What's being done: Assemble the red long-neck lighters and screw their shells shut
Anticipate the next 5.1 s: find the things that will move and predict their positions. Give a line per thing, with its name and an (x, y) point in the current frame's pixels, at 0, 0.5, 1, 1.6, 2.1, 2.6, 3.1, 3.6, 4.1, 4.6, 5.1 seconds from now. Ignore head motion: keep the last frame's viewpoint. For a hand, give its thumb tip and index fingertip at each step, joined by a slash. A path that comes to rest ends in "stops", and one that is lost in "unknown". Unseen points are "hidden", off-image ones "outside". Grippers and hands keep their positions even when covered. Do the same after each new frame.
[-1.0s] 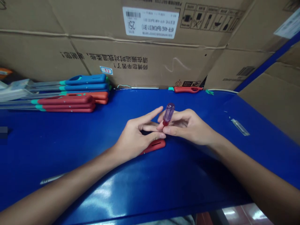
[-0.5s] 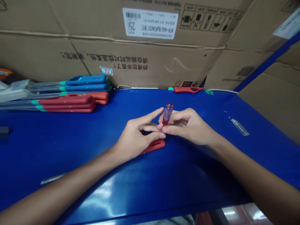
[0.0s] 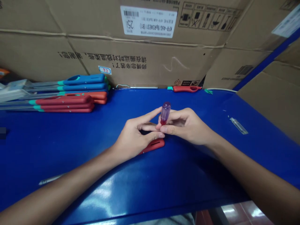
purple-handled screwdriver: (165, 116) (168, 115) (169, 124) (167, 128) (169, 119) (167, 122) (170, 116) (167, 117) (164, 114) (166, 113) (171, 115)
left hand: (166, 135)/(162, 106) (166, 136)/(163, 108) outside (25, 124)/(37, 113) (168, 146)/(164, 120) (167, 141)/(160, 134) (167, 134)/(166, 134) (165, 135)/(167, 135) (168, 137)/(168, 137) (166, 133)/(162, 142) (167, 135)/(162, 143)
right hand: (158, 131)/(162, 131) (160, 132)/(162, 132) (153, 144)/(161, 140) (152, 146)/(160, 142) (155, 137)/(159, 135) (155, 137)/(161, 137) (154, 136)/(167, 129) (154, 137)/(165, 131) (157, 132)/(165, 130) (157, 129)/(159, 129) (157, 134)/(164, 125)

